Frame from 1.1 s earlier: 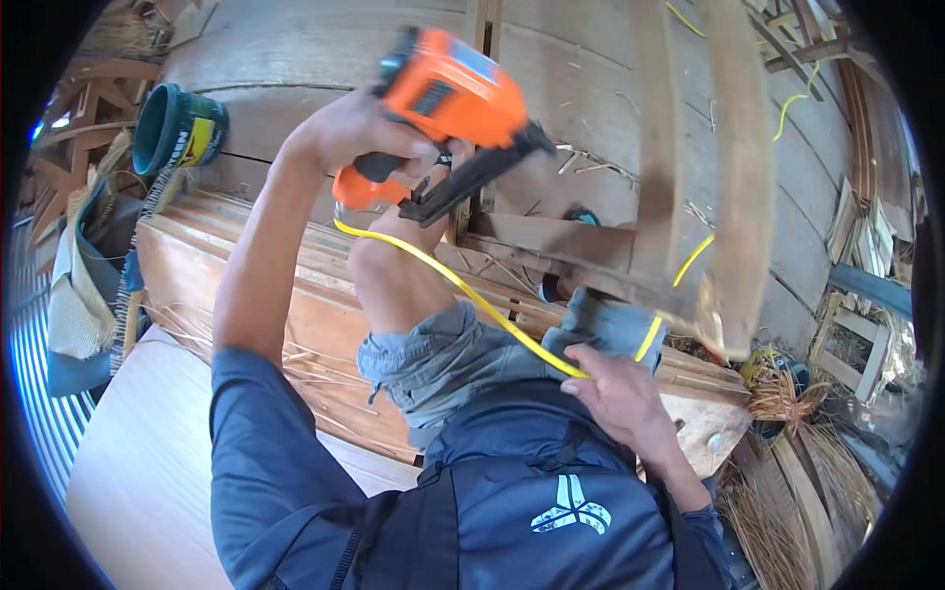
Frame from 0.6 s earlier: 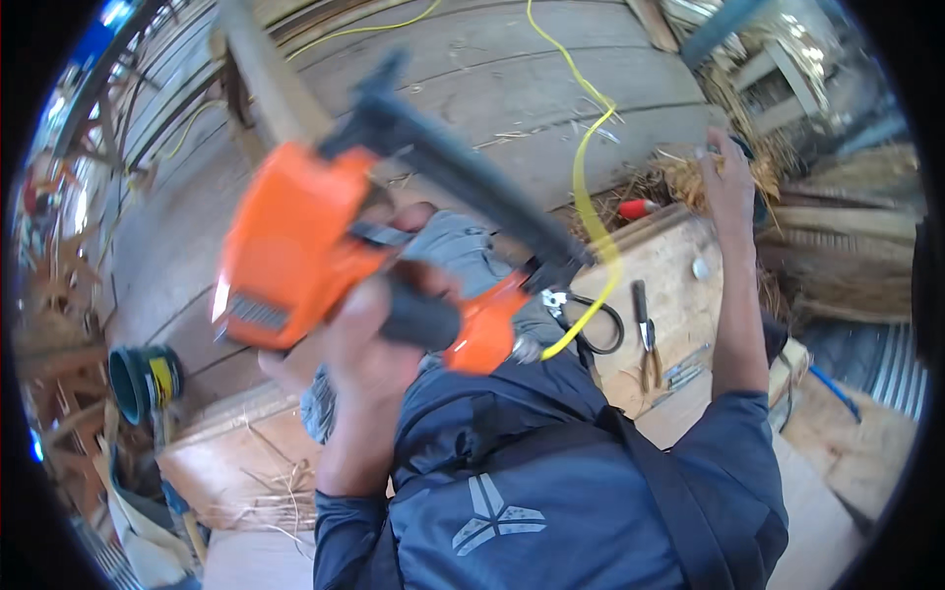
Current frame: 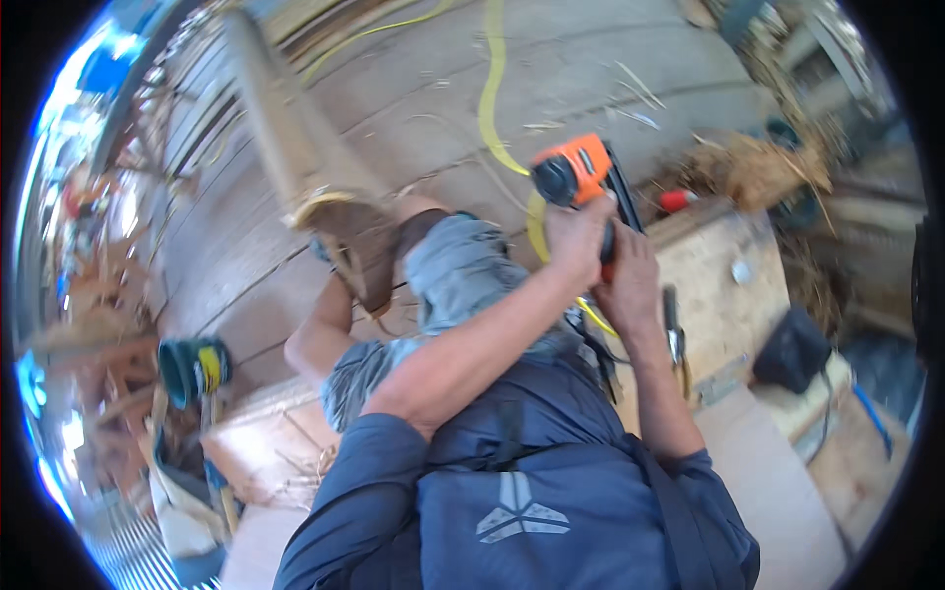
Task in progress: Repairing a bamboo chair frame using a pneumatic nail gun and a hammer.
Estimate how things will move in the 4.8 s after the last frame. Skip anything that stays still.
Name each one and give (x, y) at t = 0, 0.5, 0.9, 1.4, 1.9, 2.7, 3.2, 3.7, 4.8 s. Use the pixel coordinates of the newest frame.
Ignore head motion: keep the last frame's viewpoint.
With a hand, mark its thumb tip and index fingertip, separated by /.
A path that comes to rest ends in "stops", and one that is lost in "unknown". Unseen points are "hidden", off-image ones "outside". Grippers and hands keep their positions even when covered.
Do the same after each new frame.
orange pneumatic nail gun: (582, 184) (546, 178) (666, 256) (635, 229) (457, 239) (427, 257) (670, 266) (703, 286) hidden
yellow air hose: (492, 111) (448, 117) (652, 92) (468, 180) (350, 104) (364, 136) (680, 154) (636, 93) (453, 187)
left hand: (611, 197)/(600, 192) (585, 201)/(581, 204) (495, 300)/(504, 291) (359, 230)/(325, 223) (353, 204)/(350, 198) (347, 215)/(349, 213) (323, 218)/(328, 211) (355, 217)/(335, 218) (351, 499)/(352, 501)
right hand: (593, 265)/(617, 222) (590, 232)/(590, 205) (701, 307)/(697, 275) (595, 297)/(601, 270) (460, 314)/(456, 293) (448, 329)/(435, 296) (684, 303)/(694, 270) (679, 305)/(701, 302) (376, 338)/(378, 337)

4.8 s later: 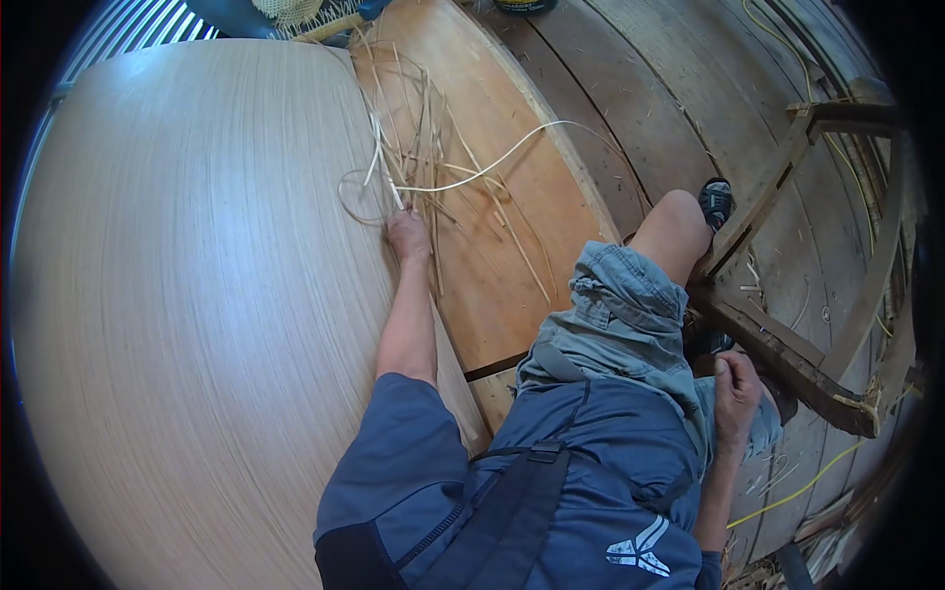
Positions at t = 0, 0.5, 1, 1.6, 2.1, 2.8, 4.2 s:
short golden-brown bamboo strip: (475, 171) (478, 189) (537, 259) (660, 301) (669, 306) (648, 314) (657, 318)
left hand: (415, 213)/(410, 213) (496, 178)/(484, 194) (550, 268)/(554, 279) (595, 346)/(585, 339) (518, 236)/(509, 241) (429, 205)/(433, 209) (399, 192)/(401, 197)
right hand: (723, 363)/(722, 363) (704, 349)/(704, 348) (687, 334)/(677, 339) (710, 263)/(707, 255) (706, 284)/(703, 279) (684, 288)/(681, 284) (692, 292)/(689, 289)

